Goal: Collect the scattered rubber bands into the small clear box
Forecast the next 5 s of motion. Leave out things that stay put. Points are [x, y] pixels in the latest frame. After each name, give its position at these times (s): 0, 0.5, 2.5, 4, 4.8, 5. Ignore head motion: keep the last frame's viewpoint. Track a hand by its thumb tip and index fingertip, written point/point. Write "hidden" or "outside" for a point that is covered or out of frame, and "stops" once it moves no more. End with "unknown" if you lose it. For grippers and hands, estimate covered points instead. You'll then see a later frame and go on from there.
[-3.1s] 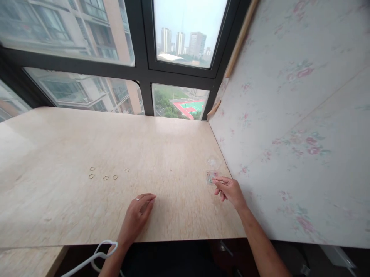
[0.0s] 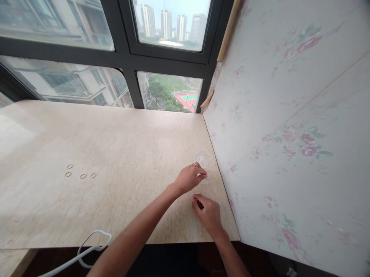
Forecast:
yellow rubber band: [93, 175] [93, 175] [102, 172] hidden hidden hidden
left hand: [205, 176]/[207, 177] [194, 173]/[198, 172] unknown
right hand: [194, 199]/[192, 199] [194, 199]/[192, 200] [100, 175]/[102, 175] [209, 192]/[211, 190] [205, 193]/[204, 194] [204, 193]/[204, 195]

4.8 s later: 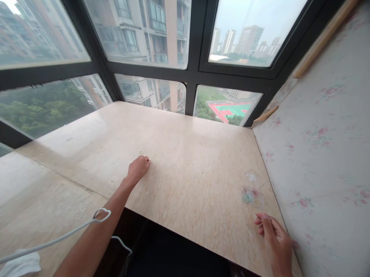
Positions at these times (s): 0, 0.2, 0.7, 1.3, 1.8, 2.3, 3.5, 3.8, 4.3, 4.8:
yellow rubber band: [151, 164] [151, 165] [185, 170] [260, 196] hidden hidden hidden hidden hidden hidden
yellow rubber band: [140, 158] [140, 158] [140, 158] [140, 158] [140, 158] [140, 158] [147, 160] [156, 154] [192, 162] [251, 185]
left hand: [149, 161]/[148, 164] [149, 163]/[147, 166] [184, 170]/[182, 171] [260, 195]/[264, 199] [248, 187]/[246, 187] [244, 230]/[226, 196] [168, 186]/[174, 185] [168, 187]/[173, 185] [170, 188]/[172, 184] [171, 187]/[173, 182]
right hand: [264, 215]/[257, 217] [263, 215]/[257, 217] [262, 215]/[256, 219] [263, 214]/[255, 219] [264, 215]/[255, 217] [227, 170]/[220, 175] [147, 160]/[148, 161] [156, 153]/[157, 154] [193, 160]/[194, 159] [253, 186]/[251, 184]

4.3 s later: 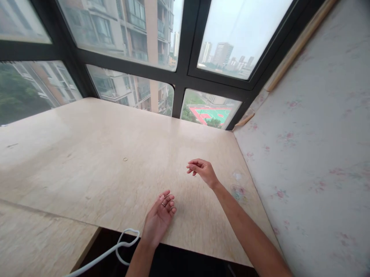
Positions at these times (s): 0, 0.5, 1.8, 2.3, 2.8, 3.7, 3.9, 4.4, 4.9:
yellow rubber band: [187, 167] [242, 185] hidden hidden hidden hidden hidden hidden hidden
yellow rubber band: [125, 159] [125, 159] hidden [125, 159] [139, 164] [246, 188] hidden hidden hidden
left hand: [165, 198]/[167, 192] [166, 196]/[168, 190] [125, 160]/[123, 155] [123, 161]/[123, 163] [137, 167]/[137, 167] [244, 188]/[246, 190] [251, 193]/[253, 195] [218, 179]/[217, 180] [202, 177]/[203, 178]
right hand: [189, 165]/[188, 164] [244, 185]/[240, 183] unknown

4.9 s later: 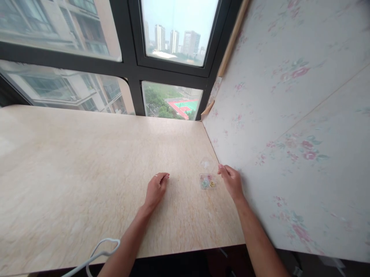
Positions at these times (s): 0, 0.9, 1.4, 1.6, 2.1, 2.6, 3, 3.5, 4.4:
clear lid with white label: [206, 163] [210, 154] [202, 171] [206, 176] [209, 179] stops
left hand: [166, 176]/[169, 177] [167, 177]/[170, 177] [201, 187]/[186, 167] [199, 188]/[190, 167] [205, 186]/[203, 168] [206, 188]/[204, 172] [205, 188]/[203, 172] [205, 189]/[204, 173] [162, 198]/[165, 193]
right hand: [220, 166]/[220, 175] [220, 148]/[208, 148] [215, 171]/[207, 161] [213, 182]/[214, 164] [216, 186]/[216, 171] [217, 186]/[215, 174] [216, 186]/[215, 174] [216, 186]/[211, 178] [183, 205]/[178, 195]

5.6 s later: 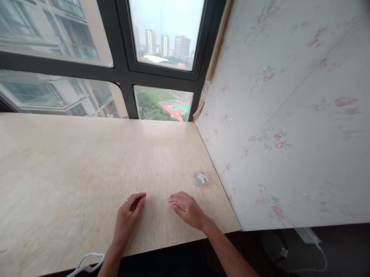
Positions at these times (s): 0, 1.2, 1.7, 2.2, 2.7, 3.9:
small clear plastic box: [201, 178] [189, 176] [155, 185] [134, 189] [130, 192] [133, 193]
clear lid with white label: [201, 177] [189, 174] [155, 183] [135, 186] [132, 189] [135, 188]
bunch of colored rubber bands: [200, 179] [189, 176] [155, 186] [136, 189] [134, 192] [140, 193]
left hand: [144, 199]/[145, 195] [189, 182]/[187, 170] [151, 190]/[153, 177] [129, 191]/[136, 179] [126, 194]/[135, 180] [123, 195]/[136, 181]
right hand: [174, 205]/[167, 202] [190, 182]/[189, 169] [157, 192]/[155, 179] [134, 194]/[132, 182] [133, 197]/[132, 190] unknown

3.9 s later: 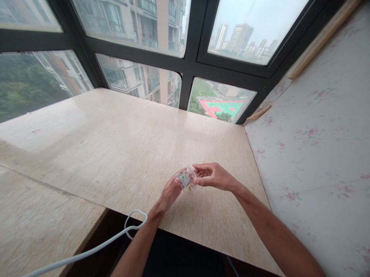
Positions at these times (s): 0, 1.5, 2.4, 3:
small clear plastic box: [186, 179] [145, 147] [249, 198] [248, 198]
clear lid with white label: [188, 175] [244, 194] [257, 175] [260, 180]
bunch of colored rubber bands: [186, 180] [126, 149] stops
left hand: [178, 178]/[188, 169] [148, 139]/[148, 137] [244, 207]/[245, 187] [244, 208]/[244, 183]

